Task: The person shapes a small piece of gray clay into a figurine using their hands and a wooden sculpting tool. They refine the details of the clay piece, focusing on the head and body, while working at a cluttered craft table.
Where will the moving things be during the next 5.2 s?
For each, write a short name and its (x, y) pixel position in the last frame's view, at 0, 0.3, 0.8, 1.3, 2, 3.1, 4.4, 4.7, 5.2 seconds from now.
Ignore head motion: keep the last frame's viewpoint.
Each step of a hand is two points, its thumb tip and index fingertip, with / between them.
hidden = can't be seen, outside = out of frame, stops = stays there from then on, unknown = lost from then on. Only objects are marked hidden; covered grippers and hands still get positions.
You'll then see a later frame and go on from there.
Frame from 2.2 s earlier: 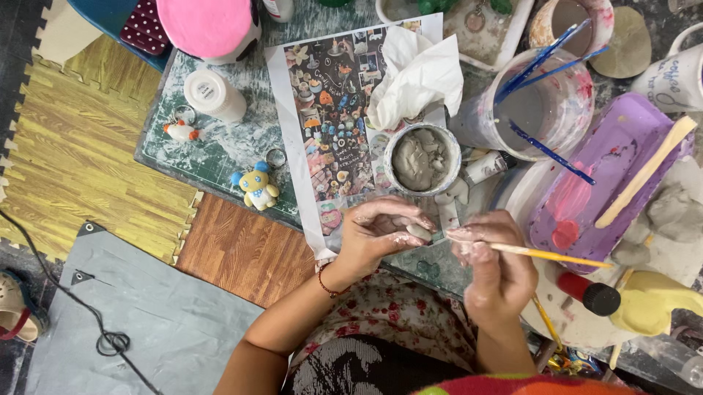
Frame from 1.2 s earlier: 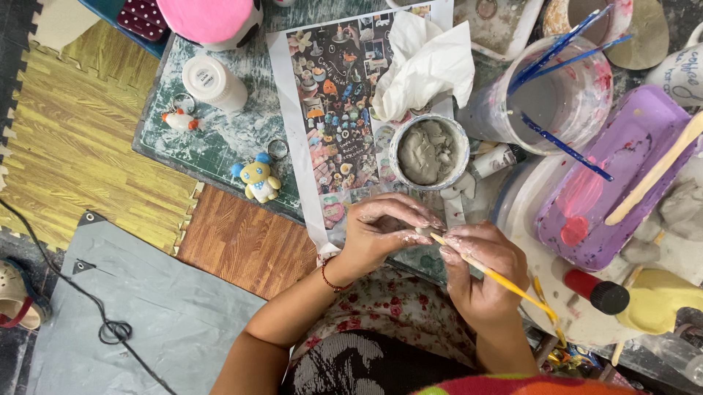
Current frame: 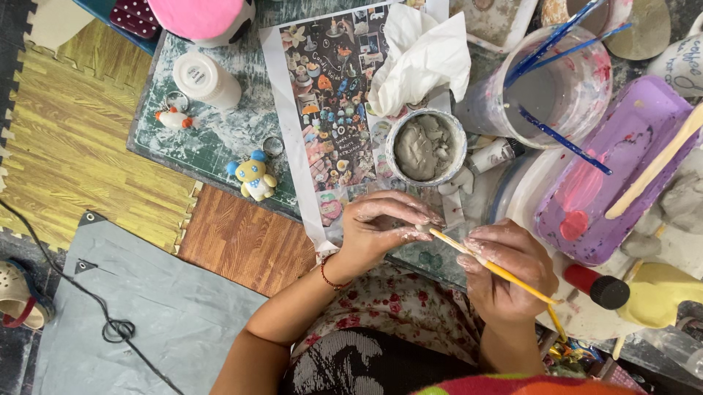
small gray clay piece: (423, 227) (425, 226) (423, 227) (423, 228) (427, 228) (433, 229) (516, 255) (519, 268) (528, 279)
thin yellow-handled pointed tool: (491, 267) (511, 270) (493, 269) (490, 273) (507, 277) (534, 294) (612, 306) stops
left hand: (427, 232)/(426, 218) (429, 233)/(428, 214) (426, 236)/(424, 217) (423, 235)/(423, 219) (429, 233)/(428, 214) (425, 235)/(434, 217) (505, 260)/(519, 239) (510, 272)/(523, 254) (514, 286)/(533, 266)
right hand: (465, 260)/(494, 249) (488, 268)/(511, 253) (469, 259)/(489, 248) (465, 258)/(489, 250) (482, 268)/(506, 259) (528, 303)/(555, 297) (593, 288)/(609, 290) (553, 283)/(580, 285) (564, 305)/(584, 301)

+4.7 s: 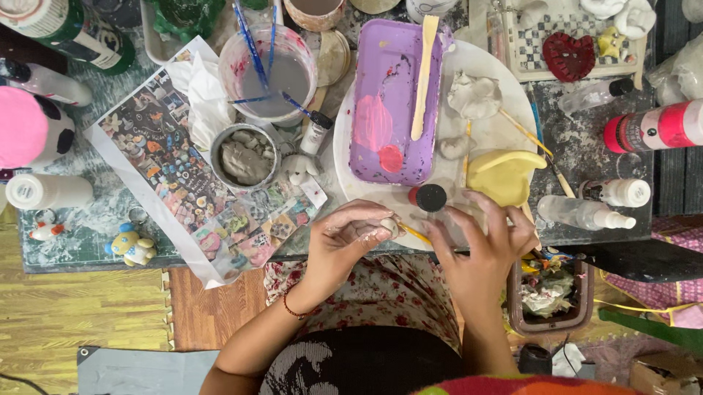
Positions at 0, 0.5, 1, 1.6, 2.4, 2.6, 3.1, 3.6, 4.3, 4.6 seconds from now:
small gray clay piece: (389, 227) (396, 234) (410, 248) (420, 252) stops
left hand: (385, 235)/(386, 214) (389, 245)/(393, 221) (402, 257)/(408, 237) (409, 260)/(414, 241) (411, 265)/(416, 243) (410, 264)/(417, 241) (414, 272)/(417, 251) (412, 265)/(417, 241) (411, 267)/(414, 236) (409, 265)/(408, 229)
right hand: (429, 226)/(446, 217) (441, 240)/(450, 230) (460, 263)/(462, 255) (430, 262)/(447, 254) (422, 266)/(441, 249) (424, 269)/(443, 248) (428, 265)/(441, 253) (429, 267)/(448, 250) stops

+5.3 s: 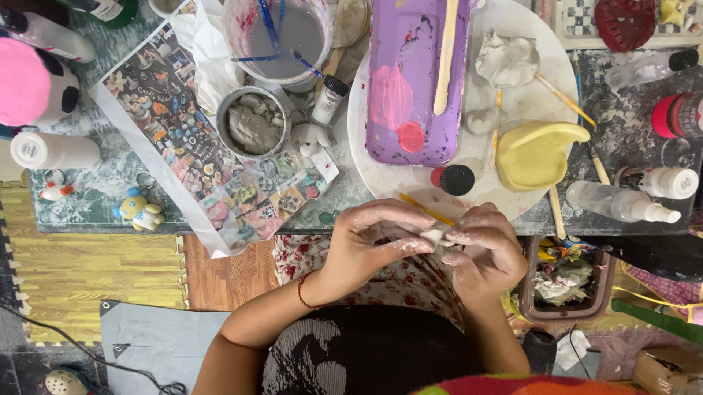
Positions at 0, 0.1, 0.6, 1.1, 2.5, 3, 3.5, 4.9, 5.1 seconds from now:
small gray clay piece: (435, 236) (436, 236) (433, 238) (422, 221) (425, 230) (430, 232) (428, 254) (417, 235) (417, 234)
thin yellow-handled pointed tool: (425, 210) (425, 210) (425, 210) (447, 226) (484, 251) (496, 242) (515, 230) (522, 235) (524, 236)
left hand: (424, 249)/(427, 222) (423, 247)/(428, 225) (419, 245)/(428, 223) (411, 229)/(425, 206) (413, 239)/(417, 213) (416, 241)/(421, 217) (411, 254)/(419, 242) (404, 238)/(409, 219) (404, 236)/(409, 220)
right hand: (442, 250)/(460, 234) (439, 246)/(464, 229) (443, 249)/(464, 240) (444, 228)/(461, 215) (432, 236)/(449, 224) (445, 235)/(458, 226) (483, 243)/(485, 228) (519, 254)/(494, 240) (511, 261)/(496, 243)

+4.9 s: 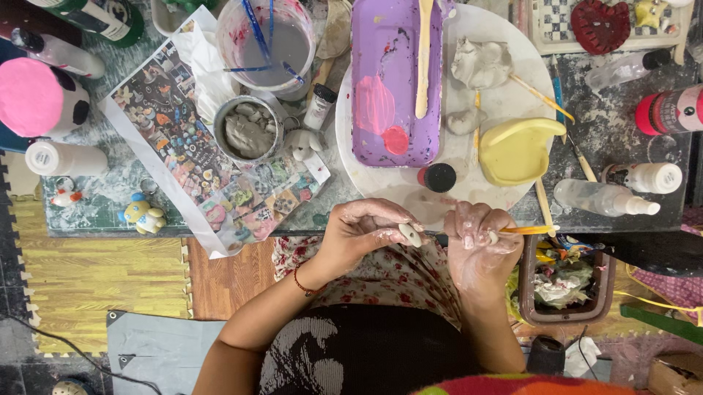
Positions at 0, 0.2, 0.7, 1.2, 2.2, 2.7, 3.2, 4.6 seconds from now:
small gray clay piece: (410, 234) (410, 233) (410, 232) (411, 233) (395, 215) (401, 219) (412, 225) (419, 232)
thin yellow-handled pointed tool: (507, 230) (509, 231) (513, 236) (512, 240) (519, 199) (457, 172) stops
left hand: (397, 237)/(402, 219) (397, 235)/(402, 219) (397, 233)/(404, 217) (397, 233)/(406, 218) (383, 222)/(388, 194) (390, 229)/(389, 201) (400, 232)/(398, 217) (407, 237)/(417, 218)
right hand: (505, 249)/(483, 237) (497, 255)/(485, 240) (491, 257)/(492, 246) (501, 259)/(483, 245) (513, 201)/(504, 182) (461, 196)/(481, 186) (428, 224)/(441, 211) (434, 249)/(457, 226)

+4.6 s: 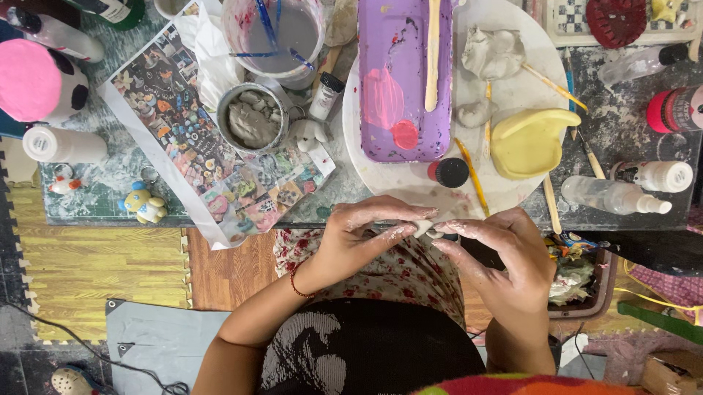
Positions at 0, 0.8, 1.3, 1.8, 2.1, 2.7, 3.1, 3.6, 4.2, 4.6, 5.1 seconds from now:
small gray clay piece: (424, 228) (426, 228) (426, 230) (429, 231) (430, 231) (432, 232) (434, 236) (432, 235) (425, 248) (423, 256) (423, 231)
left hand: (411, 233)/(422, 214) (413, 233)/(424, 215) (411, 235)/(424, 214) (414, 237)/(424, 218) (415, 237)/(425, 218) (417, 238)/(427, 217) (416, 242)/(428, 216) (417, 239)/(428, 209) (409, 244)/(427, 211) (409, 249)/(432, 218) (408, 239)/(420, 198)
right hand: (438, 246)/(464, 222) (434, 239)/(457, 221) (434, 245)/(452, 224) (435, 240)/(452, 226) (434, 236)/(451, 225) (441, 239)/(453, 228) (444, 247)/(454, 231) (436, 245)/(447, 233) (427, 262)/(440, 249) (427, 272)/(438, 259) (472, 196)/(490, 186)

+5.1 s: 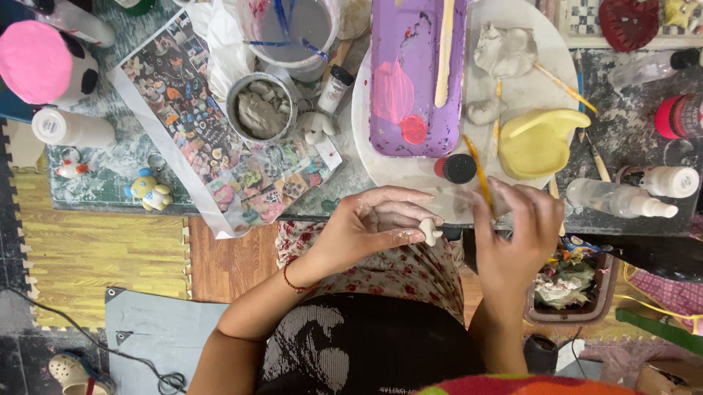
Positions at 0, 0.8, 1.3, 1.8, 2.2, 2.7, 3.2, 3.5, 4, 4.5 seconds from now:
small gray clay piece: (429, 232) (424, 211) (410, 196) (389, 185) (326, 174) (157, 164) (160, 55) hidden hidden outside
clay-smeared yellow double-ended sculpting tool: (498, 113) (498, 113) (498, 113) (518, 130) (488, 127) (320, 3) outside outside outside outside
left hand: (414, 238)/(428, 198) (411, 223)/(418, 183) (401, 209)/(404, 171) (381, 196)/(382, 165) (324, 184)/(316, 154) (164, 184)/(104, 147) (176, 102)/outside unknown
right hand: (478, 199)/(497, 189) (507, 197)/(519, 190) (488, 150)/(521, 146) (531, 149)/(549, 165) (546, 170)/(569, 156) (320, 18)/(333, 6) (325, 7)/(344, 2) outside unknown

